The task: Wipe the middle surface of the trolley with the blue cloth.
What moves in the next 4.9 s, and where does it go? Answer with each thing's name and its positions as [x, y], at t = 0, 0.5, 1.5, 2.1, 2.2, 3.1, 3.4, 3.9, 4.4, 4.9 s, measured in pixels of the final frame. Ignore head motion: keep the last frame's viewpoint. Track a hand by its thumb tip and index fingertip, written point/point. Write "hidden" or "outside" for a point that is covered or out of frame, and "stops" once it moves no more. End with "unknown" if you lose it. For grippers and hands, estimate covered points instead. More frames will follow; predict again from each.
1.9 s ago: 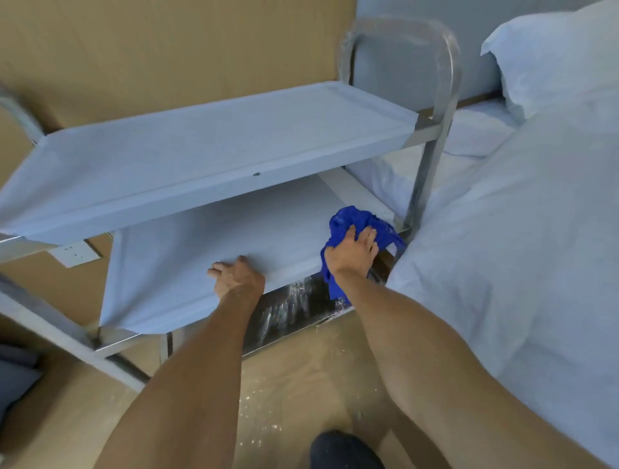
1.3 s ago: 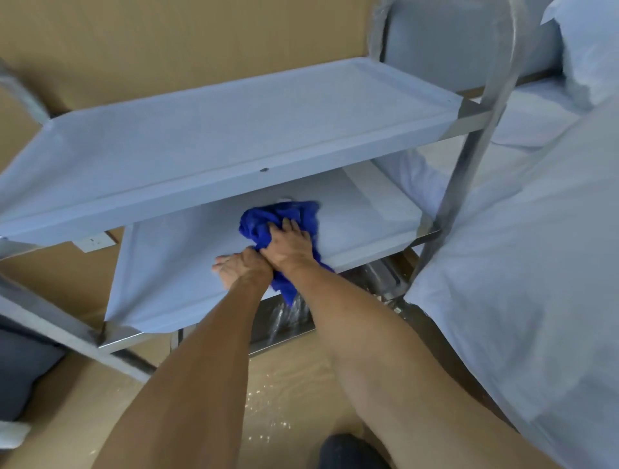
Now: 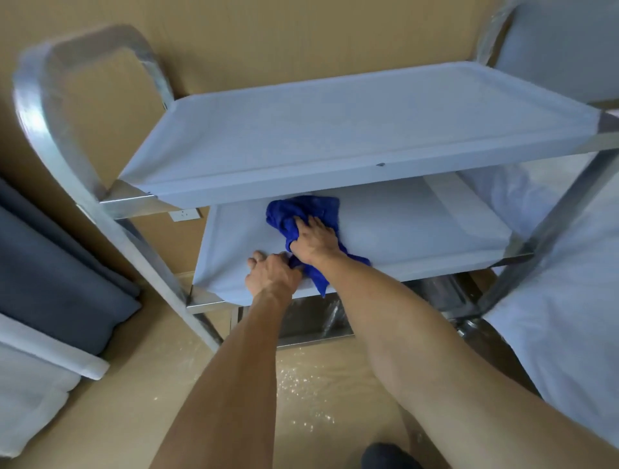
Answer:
blue cloth: [308, 229] [486, 241] [454, 241] [341, 239] [313, 236] [264, 273] [307, 269] [426, 250] [487, 239] [389, 266]
left hand: [299, 264]/[289, 265] [325, 255]/[310, 244] [308, 257]/[309, 257] [155, 286]/[158, 288] [157, 285]/[160, 289] [169, 284]/[168, 294] [207, 298]/[199, 298] [325, 279]/[321, 275] [339, 269]/[336, 271] [250, 313]/[230, 298]
right hand: [293, 244]/[297, 220] [471, 233]/[505, 220] [441, 245]/[463, 224] [318, 249]/[331, 219] [291, 243]/[300, 215] [296, 306]/[278, 264] [316, 300]/[313, 258] [435, 271]/[478, 254] [462, 263]/[504, 257] [365, 287]/[394, 247]

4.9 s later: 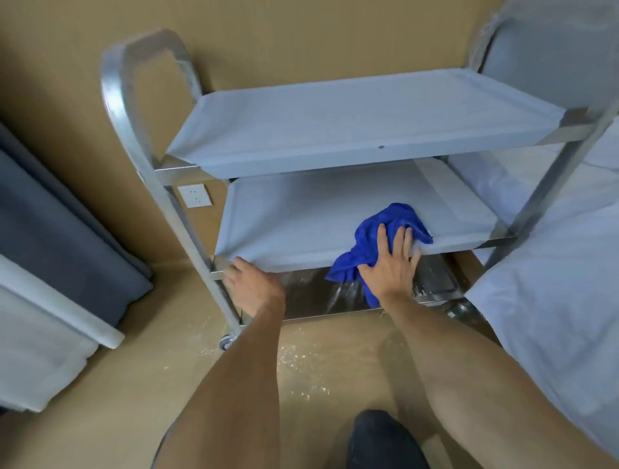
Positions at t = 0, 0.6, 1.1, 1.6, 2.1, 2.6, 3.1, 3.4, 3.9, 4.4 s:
blue cloth: [380, 244] [234, 242] [290, 243] [456, 224] [434, 223] [438, 231] [463, 223] [416, 234] [259, 268] [265, 280]
left hand: [259, 277]/[242, 264] [189, 250]/[185, 266] [194, 251]/[186, 265] [295, 247]/[290, 235] [352, 263]/[343, 239] [340, 257]/[336, 237] [356, 258]/[340, 233] [284, 271]/[288, 260] [198, 305]/[204, 313] [265, 292]/[266, 295]
right hand: [359, 262]/[385, 227] [219, 268]/[222, 240] [309, 271]/[321, 236] [461, 233]/[487, 245] [414, 242]/[448, 232] [443, 251]/[471, 228] [449, 240]/[482, 233] [373, 255]/[401, 237] [237, 297]/[246, 279] [283, 300]/[287, 292]

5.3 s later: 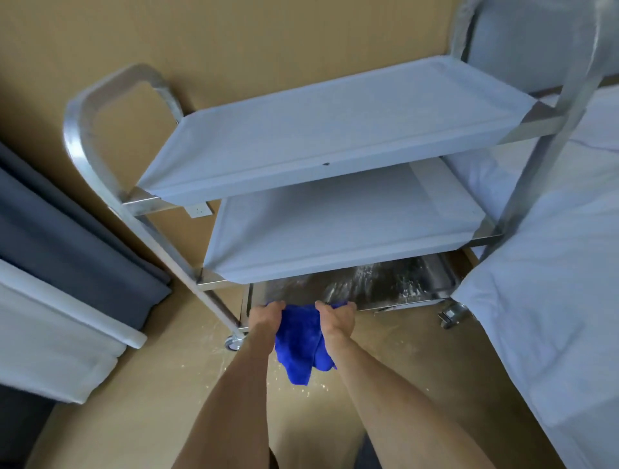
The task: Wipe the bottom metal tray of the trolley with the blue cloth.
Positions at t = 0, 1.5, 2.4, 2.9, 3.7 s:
blue cloth: [305, 338] [363, 348] [426, 287] [358, 299] [416, 296]
left hand: [287, 303]/[283, 310] [352, 330]/[347, 320] [323, 302]/[309, 287] [312, 306]/[308, 308] [317, 314]/[308, 308]
right hand: [318, 302]/[335, 305] [379, 324]/[381, 332] [409, 280]/[428, 271] [338, 297]/[354, 283] [398, 294]/[421, 284]

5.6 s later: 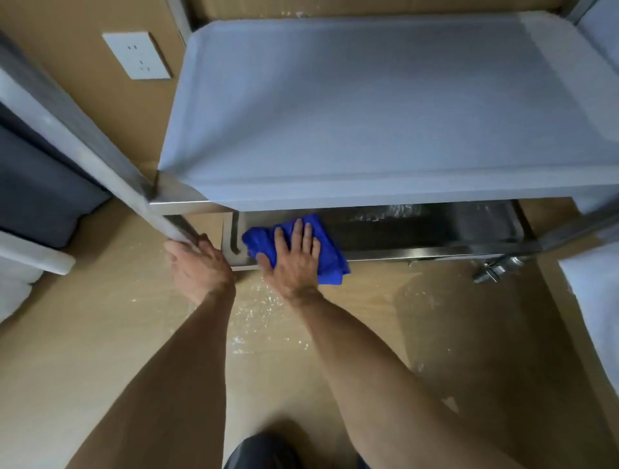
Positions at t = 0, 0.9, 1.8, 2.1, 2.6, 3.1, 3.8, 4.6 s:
blue cloth: [296, 250] [466, 241] [300, 252] [441, 251] [277, 255] [401, 254] [506, 249] [345, 325]
left hand: [197, 237]/[185, 247] [202, 238]/[185, 249] [200, 239]/[185, 248] [201, 239]/[186, 248] [194, 240]/[187, 251] [199, 246]/[182, 252] [314, 287]/[308, 267] [343, 311]/[337, 307]
right hand: [262, 253]/[281, 233] [455, 222]/[475, 221] [283, 281]/[277, 243] [415, 266]/[435, 242] [247, 272]/[247, 242] [384, 277]/[386, 239] [488, 253]/[520, 250] [364, 301]/[362, 300]

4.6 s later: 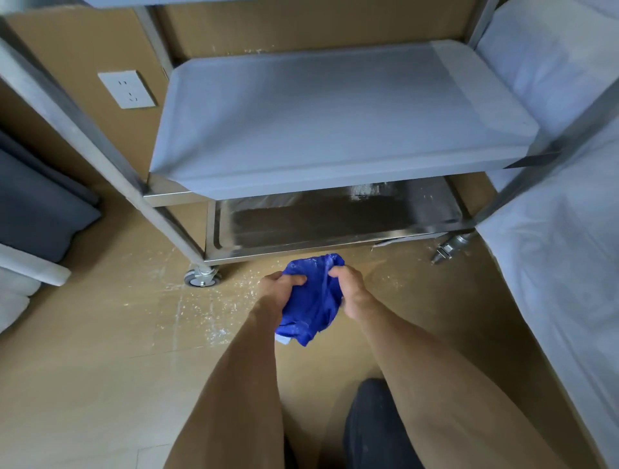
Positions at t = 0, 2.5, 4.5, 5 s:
blue cloth: [310, 295] [302, 296] [395, 442] [440, 283]
left hand: [307, 281]/[303, 280] [243, 242]/[286, 248] [408, 358]/[350, 313] [322, 303]/[308, 290]
right hand: [326, 274]/[324, 274] [307, 285]/[304, 294] [394, 416]/[371, 433] unknown

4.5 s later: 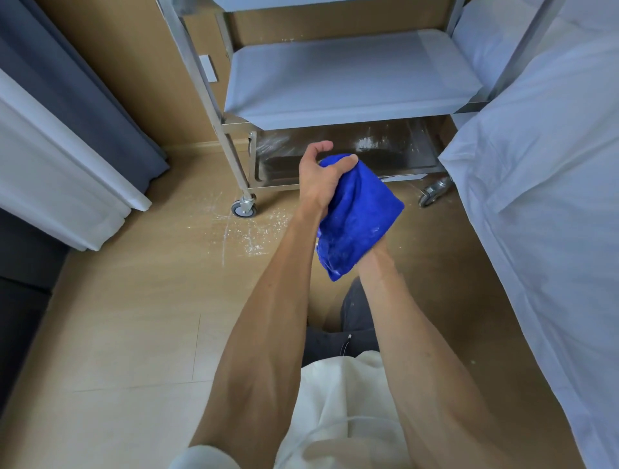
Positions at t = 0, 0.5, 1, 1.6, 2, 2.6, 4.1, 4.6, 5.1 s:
blue cloth: [354, 213] [403, 181] [430, 163] [374, 170] [279, 179] [365, 173] [367, 172] [426, 166] [336, 175]
left hand: [356, 157]/[334, 148] [327, 192]/[319, 188] [352, 183]/[353, 179] [260, 160]/[240, 169] [237, 165]/[219, 171] [238, 161]/[232, 167] [293, 173]/[280, 171] [321, 174]/[317, 179] [300, 183]/[300, 177]

